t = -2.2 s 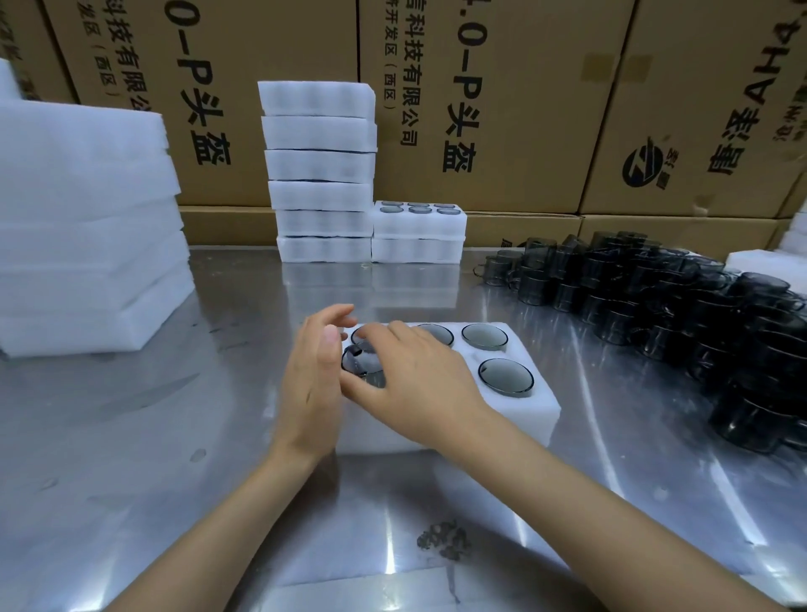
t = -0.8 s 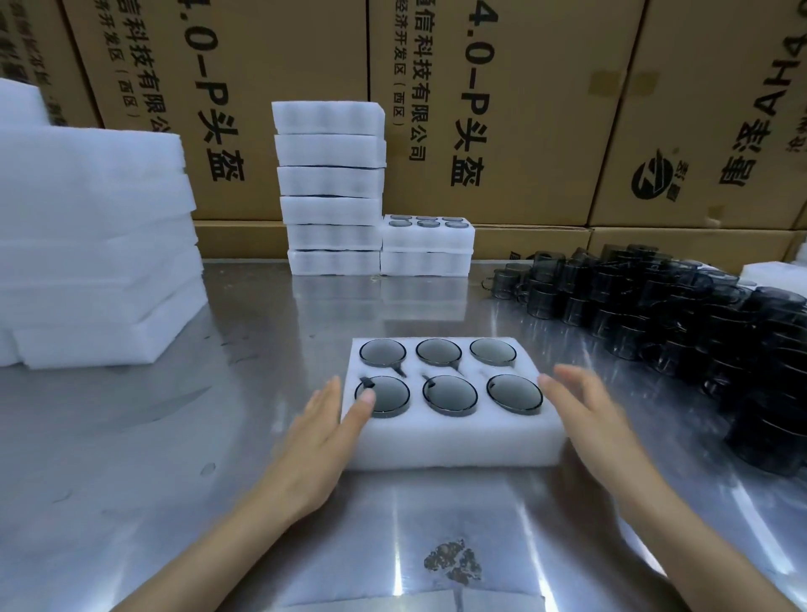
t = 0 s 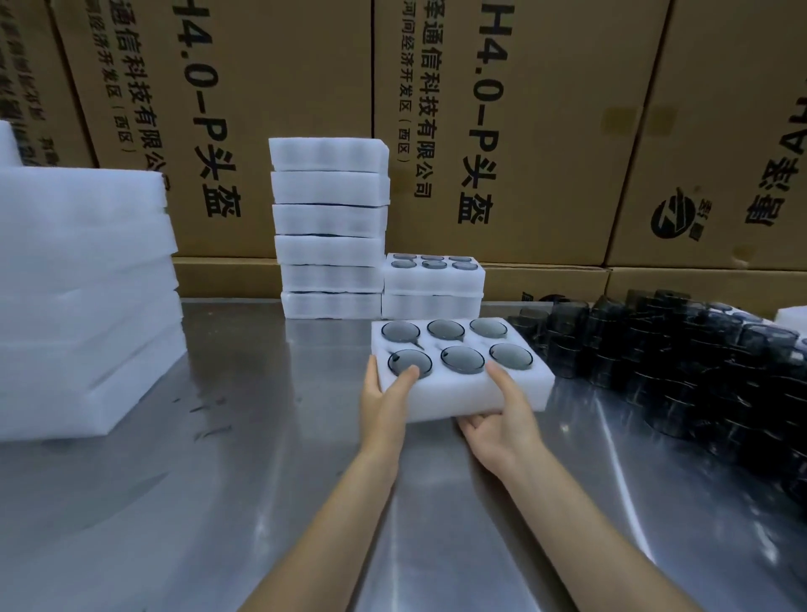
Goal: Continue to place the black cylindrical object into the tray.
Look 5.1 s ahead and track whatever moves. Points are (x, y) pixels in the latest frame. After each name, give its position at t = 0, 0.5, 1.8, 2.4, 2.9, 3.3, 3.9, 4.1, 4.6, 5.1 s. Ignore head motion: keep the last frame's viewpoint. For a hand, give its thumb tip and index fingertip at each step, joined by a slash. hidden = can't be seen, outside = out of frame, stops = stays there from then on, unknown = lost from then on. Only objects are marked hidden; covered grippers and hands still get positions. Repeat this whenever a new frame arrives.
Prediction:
white foam tray: (458, 367) (447, 254) (434, 246) stops
white foam tray: (78, 198) (78, 198) (78, 198) (78, 198) (78, 198) (78, 198) (78, 198) (78, 198) (45, 192) (304, 229)
black glass cup: (410, 363) (408, 246) (402, 235) (393, 229) hidden hidden hidden hidden hidden hidden
left hand: (417, 369)/(401, 344) (390, 353)/(384, 338) (407, 370)/(402, 345) (404, 352)/(403, 340) (429, 413)/(438, 409) (419, 451)/(430, 443) (405, 433)/(406, 413) (280, 308)/(271, 266) (46, 246)/(21, 168) (291, 281)/(256, 220)
right hand: (476, 363)/(470, 361) (458, 249)/(457, 258) (446, 242)/(440, 275) (429, 343)/(419, 359) (437, 405)/(429, 424) (428, 442)/(426, 469) (423, 434)/(415, 458) (423, 433)/(413, 454) (422, 437)/(412, 461) (441, 423)/(426, 438)

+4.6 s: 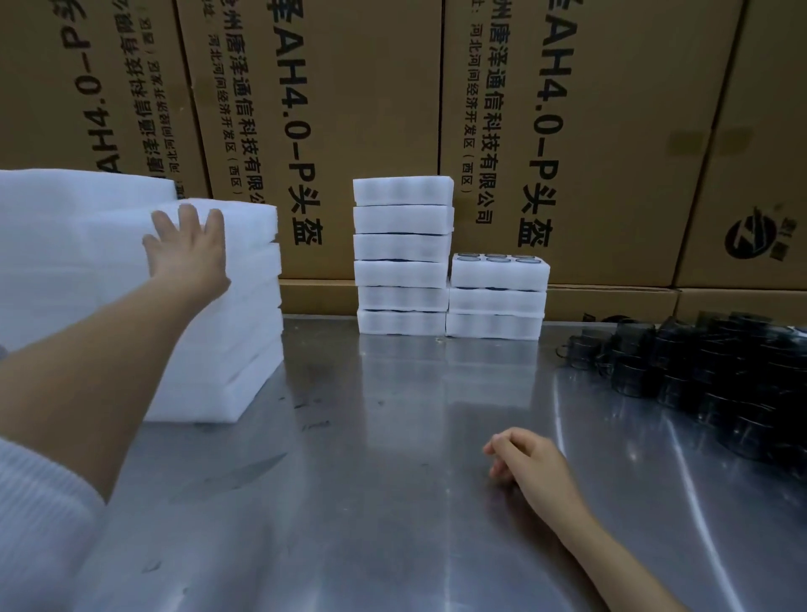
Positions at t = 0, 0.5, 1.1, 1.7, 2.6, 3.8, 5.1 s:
white foam tray: (189, 230) (384, 256) (523, 433) (569, 481) (580, 489) stops
black glass cup: hidden hidden hidden hidden hidden (509, 398) (496, 417)
left hand: (213, 274)/(202, 218) (390, 301)/(366, 253) (464, 417)/(474, 421) (457, 424)/(475, 426) (447, 416)/(458, 417) (470, 421)/(463, 389) (490, 447)/(490, 400)
right hand: (495, 437)/(487, 457) (511, 426)/(499, 439) (632, 388)/(575, 402) (654, 450)/(629, 458) outside (543, 397)/(525, 397) (521, 424)/(499, 413)

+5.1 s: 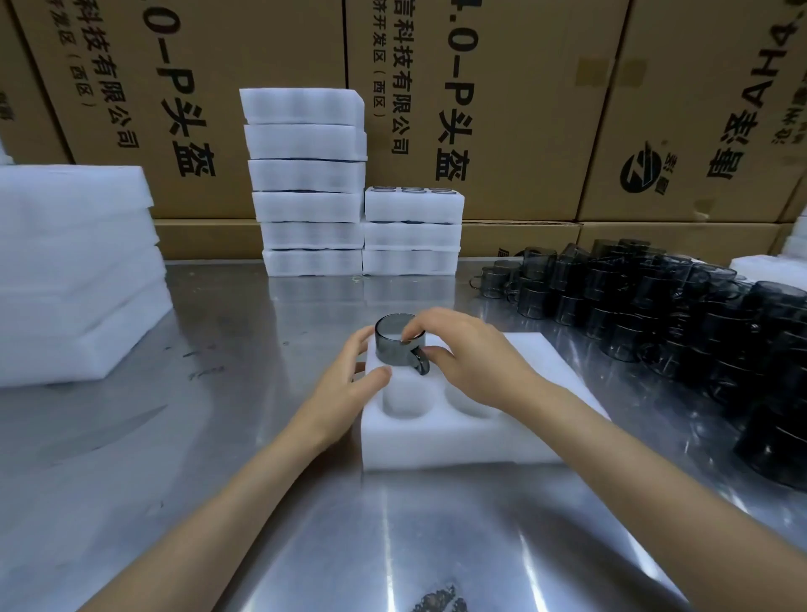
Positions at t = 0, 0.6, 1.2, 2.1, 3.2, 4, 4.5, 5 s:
black glass cup: hidden hidden hidden hidden hidden (527, 277) (460, 333) (461, 337)
left hand: (391, 370)/(393, 324) (391, 367)/(398, 322) (344, 329)/(353, 314) (324, 327)/(349, 318) (313, 324)/(349, 324) (385, 373)/(380, 330) (386, 373)/(385, 330) (435, 354)/(435, 297)
right hand: (424, 345)/(402, 337) (416, 358)/(395, 330) (541, 294)/(531, 276) (575, 329)/(586, 340) (572, 323)/(575, 327) (519, 280)/(540, 237) (449, 329)/(451, 289) (450, 339)/(445, 298)

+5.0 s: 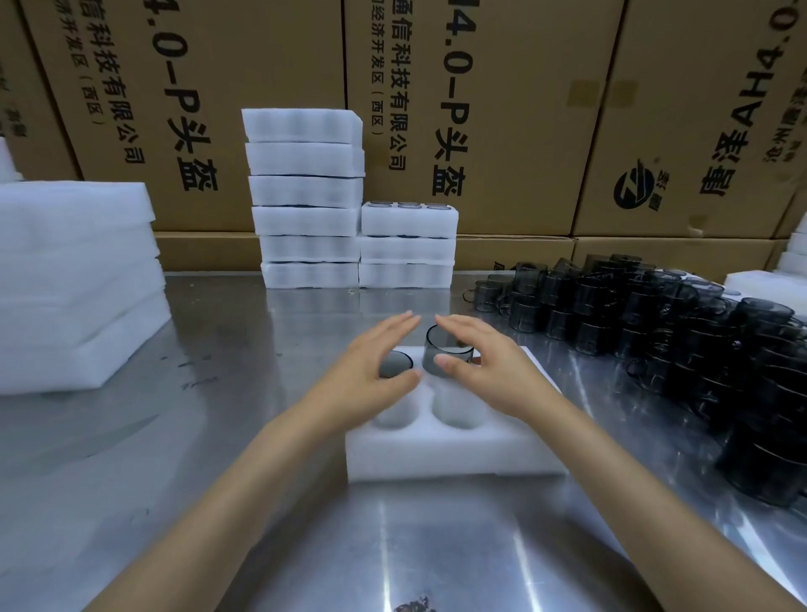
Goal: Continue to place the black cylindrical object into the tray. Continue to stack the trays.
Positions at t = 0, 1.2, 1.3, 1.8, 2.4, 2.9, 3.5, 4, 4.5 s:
black glass cup: hidden hidden hidden hidden hidden (618, 287) (507, 337) (511, 342) (508, 351)
left hand: (419, 368)/(421, 311) (448, 392)/(444, 345) (445, 380)/(444, 344) (358, 344)/(367, 344) (361, 350)/(363, 337) (369, 366)/(366, 342) stops
right hand: (436, 353)/(432, 312) (466, 371)/(443, 343) (464, 367)/(442, 343) (582, 343)/(585, 322) (665, 359)/(663, 337) (613, 301)/(627, 281) (497, 342)/(516, 355) (487, 342)/(512, 353) (501, 324)/(514, 353)

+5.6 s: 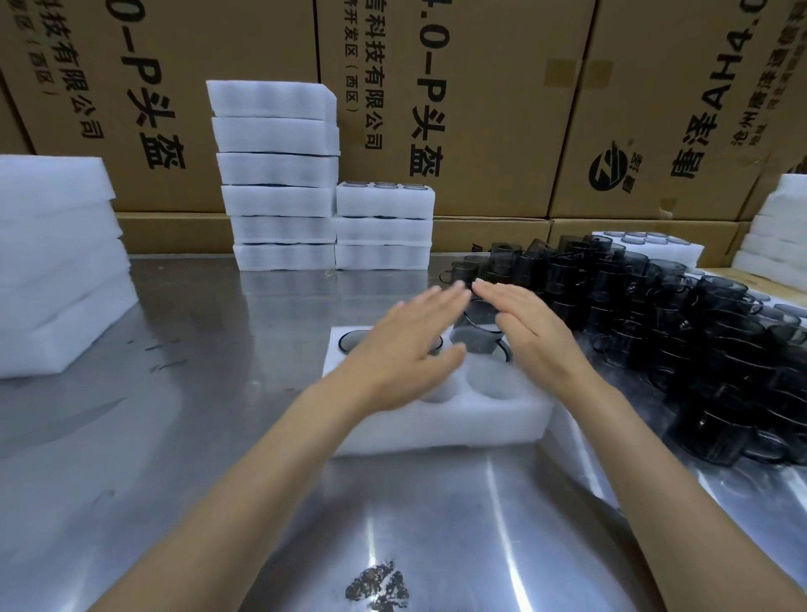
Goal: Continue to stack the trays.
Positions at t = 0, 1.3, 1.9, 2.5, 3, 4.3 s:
black glass cup: hidden hidden hidden hidden (447, 277) (358, 364)
left hand: (459, 338)/(469, 282) (449, 319)/(463, 320) (305, 308)/(330, 299) (311, 331)/(333, 325) (320, 322)/(331, 312) (395, 390)/(357, 331)
right hand: (500, 312)/(474, 283) (555, 324)/(559, 296) (627, 300)/(635, 277) (657, 312)/(650, 316) (457, 281)/(453, 281) (333, 385)/(355, 320)

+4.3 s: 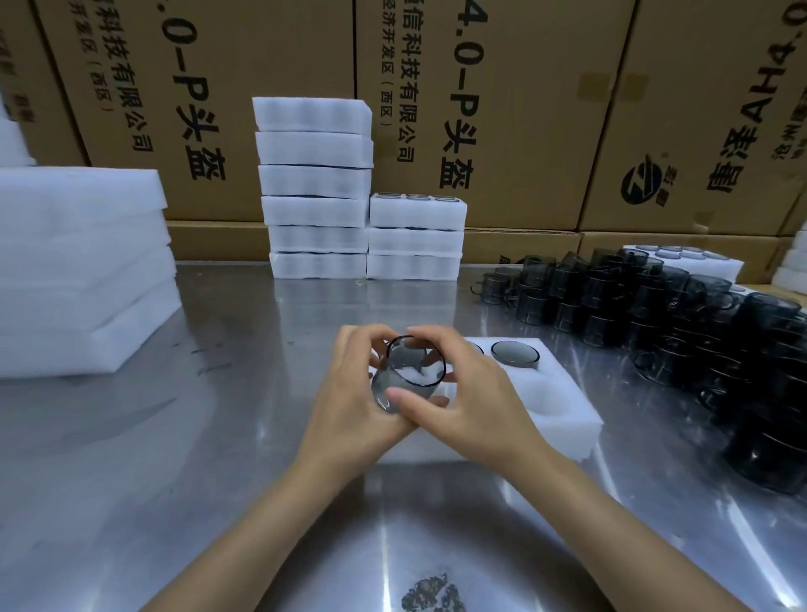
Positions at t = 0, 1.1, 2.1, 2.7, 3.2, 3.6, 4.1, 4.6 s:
black glass cup: (409, 372) (410, 382) (405, 394) stops
black glass cup: hidden hidden hidden hidden (595, 356) (576, 367) (587, 323) (462, 373)
left hand: (446, 399)/(408, 340) (425, 434)/(405, 333) (389, 420)/(381, 350) (357, 392)/(368, 366) (362, 391)/(388, 371) (362, 392)/(392, 376) (362, 394)/(387, 376) (363, 394)/(385, 373)
right hand: (386, 393)/(405, 329) (393, 395)/(401, 321) (458, 335)/(449, 313) (619, 372)/(631, 351) (589, 342)/(590, 323) (585, 362)/(564, 326) (561, 318)/(602, 313) (450, 350)/(480, 352)

